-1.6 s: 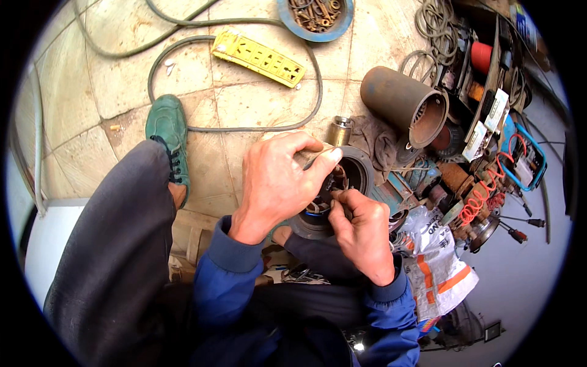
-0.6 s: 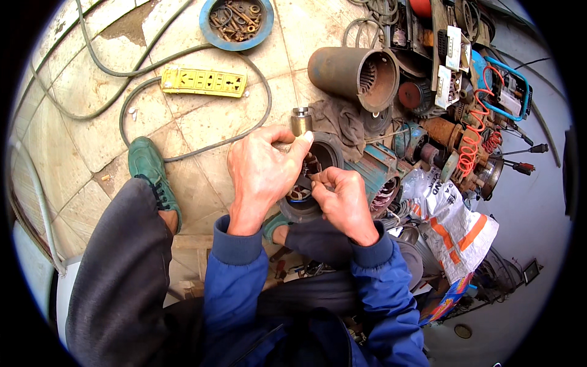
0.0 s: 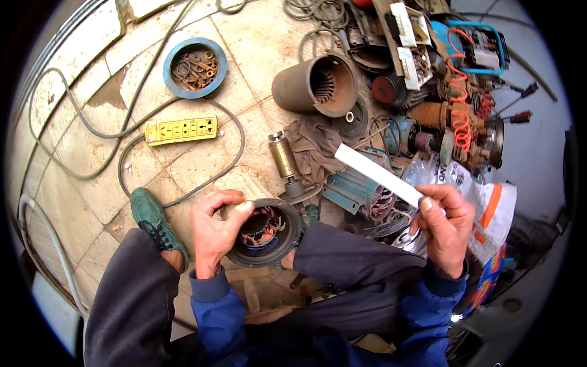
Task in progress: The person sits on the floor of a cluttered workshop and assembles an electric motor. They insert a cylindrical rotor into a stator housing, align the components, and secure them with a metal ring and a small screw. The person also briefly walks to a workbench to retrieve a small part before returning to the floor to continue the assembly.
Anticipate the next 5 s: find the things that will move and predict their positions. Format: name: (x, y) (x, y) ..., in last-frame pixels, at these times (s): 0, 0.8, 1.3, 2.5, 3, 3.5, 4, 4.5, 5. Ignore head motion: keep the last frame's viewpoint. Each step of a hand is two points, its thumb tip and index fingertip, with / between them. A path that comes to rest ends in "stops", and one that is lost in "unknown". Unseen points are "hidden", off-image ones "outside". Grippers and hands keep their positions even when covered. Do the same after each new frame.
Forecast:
steel ruler: (381, 176) (477, 234) (474, 234) (405, 320) (388, 350) (447, 359) outside (376, 318) (322, 289)
motor rotor with shaft and round end plate: (286, 165) (267, 151) (258, 154) (312, 330) outside hidden outside (252, 311) (253, 295)
left hand: (250, 206)/(244, 202) (286, 151)/(265, 150) (278, 156)/(266, 155) (337, 350)/(335, 310) outside/(356, 351) unknown
right hand: (424, 200)/(417, 192) (480, 241)/(476, 229) (476, 243)/(471, 232) (441, 300)/(423, 302) (402, 352)/(382, 355) (478, 343)/(478, 348) (381, 359)/(367, 362) (430, 303)/(422, 301) (369, 289)/(361, 285)

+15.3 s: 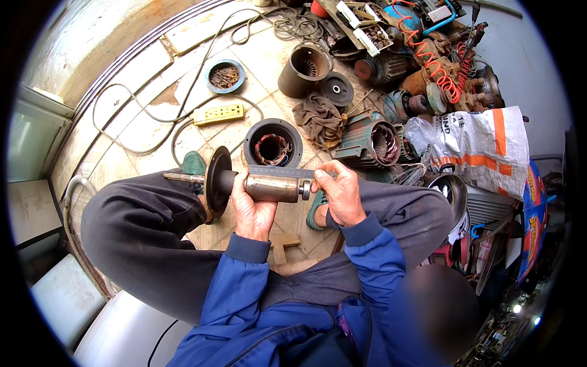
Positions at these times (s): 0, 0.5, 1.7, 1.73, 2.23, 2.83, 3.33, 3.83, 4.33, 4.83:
steel ruler: (289, 172) (288, 172) (288, 172) (288, 173) (288, 172) (288, 172) (287, 173) (292, 166) (481, 210) (376, 250)
right hand: (317, 172)/(314, 173) (315, 172)/(314, 171) (315, 173)/(314, 171) (315, 173)/(314, 171) (315, 173)/(314, 172) (315, 173)/(313, 172) (314, 173)/(313, 172) (318, 168)/(315, 168) (459, 237)/(461, 227) (374, 267)/(371, 265)

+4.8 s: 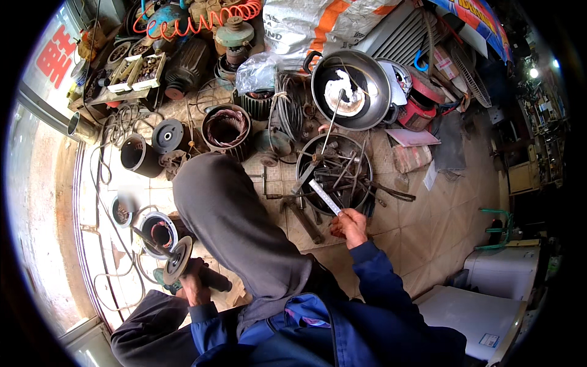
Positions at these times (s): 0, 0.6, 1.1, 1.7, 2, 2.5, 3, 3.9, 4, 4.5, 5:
motor rotor with shaft and round end plate: (188, 264) (199, 263) (207, 258) (200, 258) (196, 269) (195, 251) (206, 252) (156, 304) (159, 293) (179, 288) (199, 299)
brown rag: (174, 162) (174, 162) (174, 162) (174, 162) (174, 162) (174, 162) (174, 162) (181, 169) (182, 168) (132, 172) (144, 307)
left hand: (198, 261)/(194, 259) (216, 265)/(210, 261) (219, 258)/(212, 251) (222, 253)/(212, 239) (208, 258)/(204, 243) (237, 267)/(218, 241) (228, 283)/(229, 262) (156, 310)/(159, 290) (153, 308)/(157, 287) (159, 301)/(158, 276) (179, 298)/(168, 269)
right hand: (341, 212)/(337, 213) (337, 206)/(334, 199) (323, 143)/(326, 131) (154, 226)/(162, 227) (145, 257)/(162, 262) (146, 180)/(162, 207) (169, 165)/(171, 175) (186, 160)/(194, 142) (188, 159)/(192, 144) (136, 131)/(133, 137) (159, 306)/(151, 301)

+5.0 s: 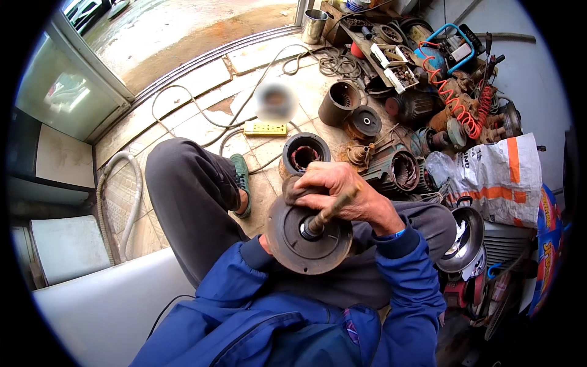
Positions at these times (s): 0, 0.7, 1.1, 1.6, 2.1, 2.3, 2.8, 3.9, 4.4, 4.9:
motor rotor with shaft and round end plate: (309, 231) (306, 210) (302, 195) (294, 209) (297, 215) (293, 216) (294, 210) (307, 231) hidden hidden
brown rag: (299, 188) (309, 230) (301, 207) (314, 223) (353, 189) (338, 173) (328, 203) (282, 193) (332, 211) (311, 226)
left hand: (302, 213)/(314, 189) (301, 209)/(307, 193) (296, 210)/(303, 190) (304, 203)/(308, 179) (287, 201)/(295, 183) (286, 202)/(294, 184) (290, 200)/(298, 182) (303, 203)/(316, 189) unknown
right hand: (304, 202)/(299, 190) (292, 252)/(297, 242) (263, 209)/(268, 213) (322, 252)/(318, 241) (362, 179)/(365, 171) (334, 172)/(334, 159) (326, 226)/(333, 220) (286, 211)/(283, 200) (335, 234)/(342, 227) (254, 237)/(261, 239)

